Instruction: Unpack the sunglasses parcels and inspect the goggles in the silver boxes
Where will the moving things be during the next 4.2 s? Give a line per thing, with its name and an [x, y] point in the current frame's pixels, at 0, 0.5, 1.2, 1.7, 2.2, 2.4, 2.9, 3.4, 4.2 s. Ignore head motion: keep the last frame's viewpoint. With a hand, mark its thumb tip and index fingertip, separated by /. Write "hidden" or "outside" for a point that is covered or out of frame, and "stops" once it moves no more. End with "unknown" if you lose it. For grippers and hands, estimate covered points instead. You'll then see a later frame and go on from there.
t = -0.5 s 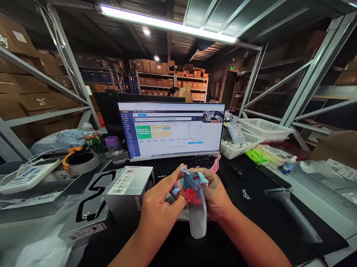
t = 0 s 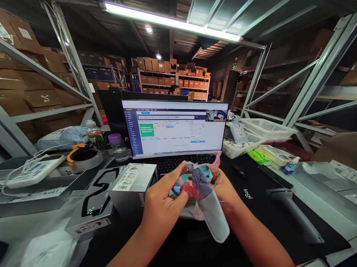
pink mirrored sunglasses: [196, 184] [200, 180] [194, 181] [192, 191] [189, 193] [188, 195] [196, 154] [184, 162] [200, 170]
light grey cleaning cloth: [210, 200] [212, 189] [239, 158] [208, 185] [209, 195] [202, 199] [204, 167] [190, 183] [201, 189]
left hand: [184, 181]/[184, 162] [185, 183]/[186, 162] [178, 181]/[186, 161] [182, 186]/[191, 168] [181, 185]/[193, 177] [179, 184]/[191, 175] [175, 178]/[178, 163] [188, 191]/[183, 167] [197, 202]/[194, 170]
right hand: [192, 185]/[193, 174] [205, 174]/[201, 168] [246, 150]/[247, 145] [212, 192]/[214, 190] [215, 200]/[214, 195] [213, 214]/[211, 209] [205, 166]/[220, 176] [188, 192]/[210, 194] [204, 197]/[222, 199]

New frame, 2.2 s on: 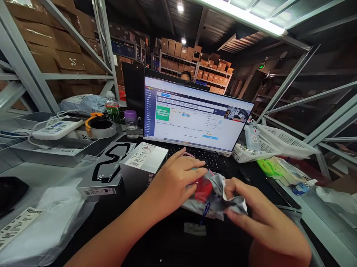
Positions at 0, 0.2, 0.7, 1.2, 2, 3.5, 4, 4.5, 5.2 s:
pink mirrored sunglasses: [201, 187] [201, 189] [215, 149] [201, 154] [215, 167] [212, 157] [221, 167] [223, 156] [216, 161]
light grey cleaning cloth: [224, 195] [217, 198] [221, 164] [204, 177] [216, 186] [204, 185] [238, 182] [223, 176] [207, 181]
left hand: [193, 177]/[208, 172] [192, 175]/[206, 169] [189, 168]/[197, 153] [198, 184]/[200, 159] [204, 197]/[210, 165] [196, 180]/[209, 167] [196, 183]/[214, 177] [207, 177]/[213, 175] [207, 180]/[206, 174]
right hand: [231, 202]/[229, 197] [231, 218]/[224, 210] [223, 164]/[237, 178] [201, 185]/[224, 194] [216, 195]/[238, 203] [203, 184]/[223, 204] [239, 166]/[242, 168] [222, 173]/[228, 178] [208, 183]/[228, 195]

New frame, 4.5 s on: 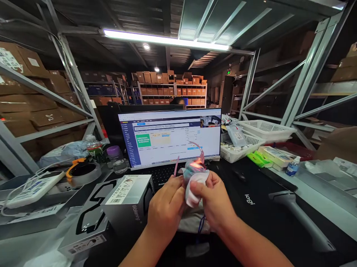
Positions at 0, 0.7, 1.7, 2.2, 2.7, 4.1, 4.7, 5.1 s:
pink mirrored sunglasses: [193, 167] [187, 173] [203, 208] [197, 215] [203, 208] [197, 189] [194, 185] [182, 175]
light grey cleaning cloth: [195, 185] [182, 196] [223, 175] [199, 221] [201, 206] [200, 162] [245, 154] [192, 196]
left hand: [183, 191]/[188, 187] [181, 194]/[180, 189] [192, 208]/[194, 208] [191, 209]/[193, 212] [192, 205]/[192, 203] [192, 198]/[191, 198] [189, 198]/[183, 196] [185, 197]/[175, 195]
right hand: [191, 184]/[204, 186] [181, 197]/[205, 202] [231, 159]/[233, 158] [198, 214]/[201, 203] [202, 190]/[197, 187] [206, 161]/[206, 154] [256, 143]/[261, 141] [197, 183]/[188, 170]

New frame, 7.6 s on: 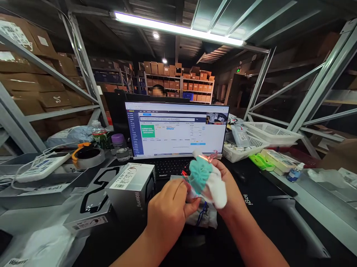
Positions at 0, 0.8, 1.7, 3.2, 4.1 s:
pink mirrored sunglasses: [200, 174] [191, 165] [184, 198] [190, 175] [187, 171]
light grey cleaning cloth: [209, 182] [186, 196] [185, 208] [187, 193] [191, 190]
left hand: [198, 193]/[189, 192] [189, 199]/[191, 179] [180, 192]/[186, 174] [176, 185]/[178, 170] [179, 182]/[178, 165]
right hand: [200, 176]/[206, 171] [192, 181]/[199, 183] [185, 201]/[189, 192] [178, 196]/[202, 192] [186, 185]/[201, 186]

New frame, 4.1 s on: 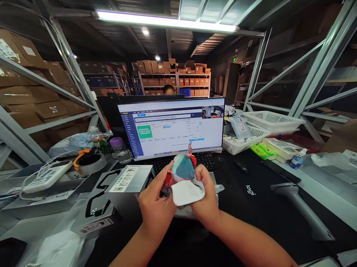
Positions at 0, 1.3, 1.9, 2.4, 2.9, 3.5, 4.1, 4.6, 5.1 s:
pink mirrored sunglasses: [182, 168] [179, 172] [187, 167] [188, 182] [183, 193] [182, 204] [184, 203] [191, 149] [191, 162]
light grey cleaning cloth: [187, 187] [229, 153] [169, 188] [215, 151] [204, 201] [211, 206] [212, 205] [205, 178] [193, 199]
left hand: [175, 180]/[172, 164] [162, 180]/[167, 160] [165, 180]/[171, 178] [167, 183]/[180, 169] [169, 187]/[176, 175] [175, 189]/[181, 184] [175, 188]/[181, 184] [171, 184]/[174, 167] [178, 184]/[182, 176]
right hand: [180, 183]/[197, 183] [220, 163]/[229, 149] [171, 213]/[155, 193] [218, 156]/[211, 141] [200, 196]/[188, 184] [198, 199]/[204, 198] [201, 200]/[213, 197] [208, 179]/[216, 181] [200, 190]/[201, 202]

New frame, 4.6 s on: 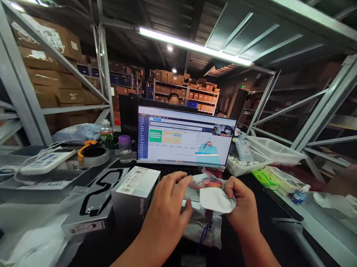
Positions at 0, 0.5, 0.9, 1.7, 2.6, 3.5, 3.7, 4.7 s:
pink mirrored sunglasses: [208, 163] [210, 176] [215, 177] [193, 169] [194, 172] [192, 172] [203, 178] [198, 189]
light grey cleaning cloth: [215, 196] [208, 217] [228, 212] [250, 205] [262, 212] stops
left hand: [185, 195]/[192, 178] [193, 197]/[199, 189] [189, 196]/[210, 194] [195, 196]/[185, 172] [185, 199]/[182, 170] [189, 205]/[189, 171] [197, 220]/[206, 192] [184, 184]/[181, 187]
right hand: [221, 197]/[232, 201] [216, 208]/[218, 221] [211, 199]/[233, 203] [244, 187]/[249, 181] [222, 180]/[214, 173] [220, 180]/[214, 180] [224, 169]/[219, 167] [213, 179]/[213, 183]

